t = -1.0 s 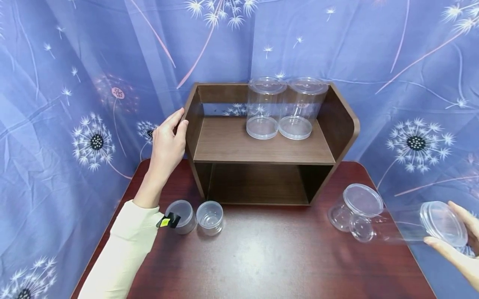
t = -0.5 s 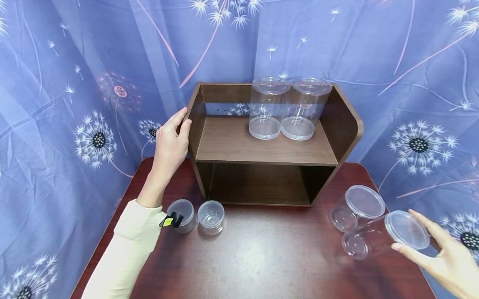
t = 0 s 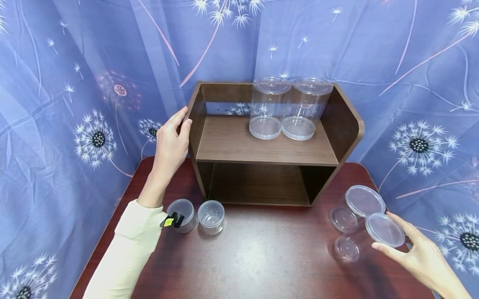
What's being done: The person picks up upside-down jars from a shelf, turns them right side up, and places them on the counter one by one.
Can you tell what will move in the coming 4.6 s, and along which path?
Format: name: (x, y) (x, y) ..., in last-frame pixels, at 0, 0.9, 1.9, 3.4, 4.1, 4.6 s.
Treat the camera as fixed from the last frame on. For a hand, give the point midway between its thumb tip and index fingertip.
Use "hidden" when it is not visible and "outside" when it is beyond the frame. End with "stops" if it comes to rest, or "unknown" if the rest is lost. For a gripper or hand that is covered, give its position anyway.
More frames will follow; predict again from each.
slim clear plastic jar with lid: (368, 238) (366, 239) (340, 241) stops
right hand: (383, 230) (379, 230) (393, 192) (331, 85) (314, 89) (313, 88)

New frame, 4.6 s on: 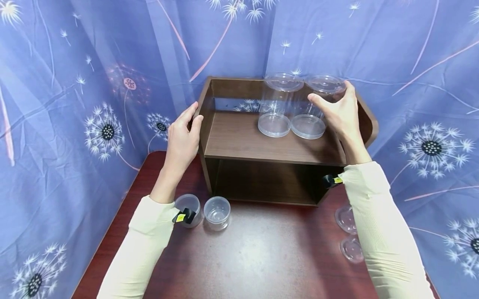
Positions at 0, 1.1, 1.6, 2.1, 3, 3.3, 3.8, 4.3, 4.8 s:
large clear plastic jar with lid: (317, 106) (326, 102) (334, 104) (345, 117) (380, 155) (372, 171) (352, 192) (338, 202) (326, 210)
right hand: (326, 86) (343, 82) (352, 85) (367, 104) (408, 149) (402, 166) (378, 188) (360, 198) (347, 204)

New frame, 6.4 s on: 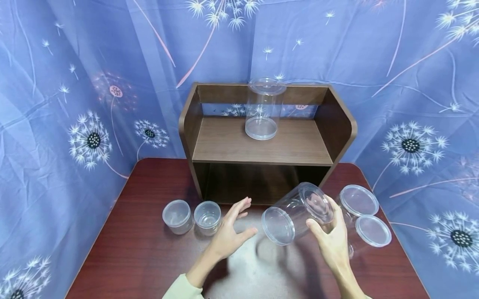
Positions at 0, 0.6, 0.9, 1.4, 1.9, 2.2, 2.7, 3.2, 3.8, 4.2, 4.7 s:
large clear plastic jar with lid: (297, 214) (286, 215) (283, 216) (281, 216) (274, 214) (267, 214) (260, 215) (254, 216) (252, 217) (250, 217) (247, 211)
left hand: (255, 214) (262, 224) (263, 226) (264, 228) (255, 222) (248, 219) (239, 214) (241, 210) (247, 208) (248, 205) (250, 198)
right hand: (319, 208) (309, 209) (305, 210) (305, 210) (309, 207) (311, 201) (321, 190) (353, 156) (360, 114) (356, 115) (355, 116)

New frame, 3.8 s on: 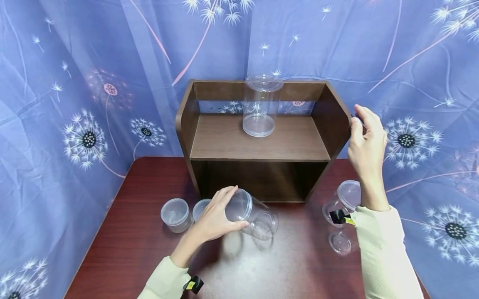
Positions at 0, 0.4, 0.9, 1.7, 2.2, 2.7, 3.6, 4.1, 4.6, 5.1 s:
left hand: (245, 205) (246, 202) (248, 196) (253, 206) (255, 207) (255, 208) (252, 167) (236, 106) (248, 92) (259, 86)

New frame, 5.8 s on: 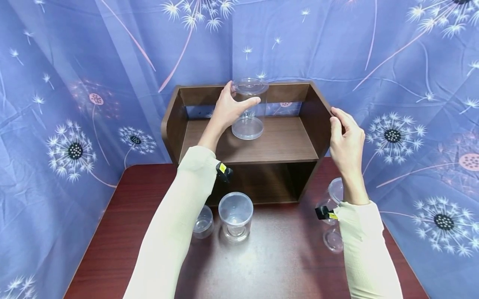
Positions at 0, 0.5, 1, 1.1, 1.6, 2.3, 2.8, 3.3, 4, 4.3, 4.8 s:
large clear plastic jar with lid: (249, 109) (249, 108) (248, 110) (247, 112) (242, 115) (228, 124) (224, 147) (236, 165) (249, 180) (252, 183) (255, 184)
left hand: (246, 88) (248, 89) (247, 90) (246, 90) (234, 92) (214, 104) (209, 126) (222, 143) (235, 158) (239, 161) (240, 161)
right hand: (335, 111) (336, 112) (336, 112) (335, 112) (335, 112) (335, 111) (335, 111) (335, 111) (336, 110) (337, 111) (348, 118)

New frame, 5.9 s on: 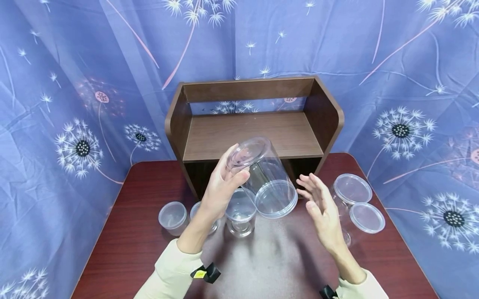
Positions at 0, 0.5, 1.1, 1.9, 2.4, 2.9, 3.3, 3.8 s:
large clear plastic jar with lid: (262, 178) (262, 178) (264, 182) (273, 186) (283, 185) (299, 187) (314, 187) (321, 193)
left hand: (245, 158) (244, 160) (245, 163) (249, 169) (242, 167) (210, 154) (182, 140) (157, 120)
right hand: (310, 187) (291, 200) (280, 203) (291, 201) (300, 200) (319, 200) (337, 200) (355, 199)

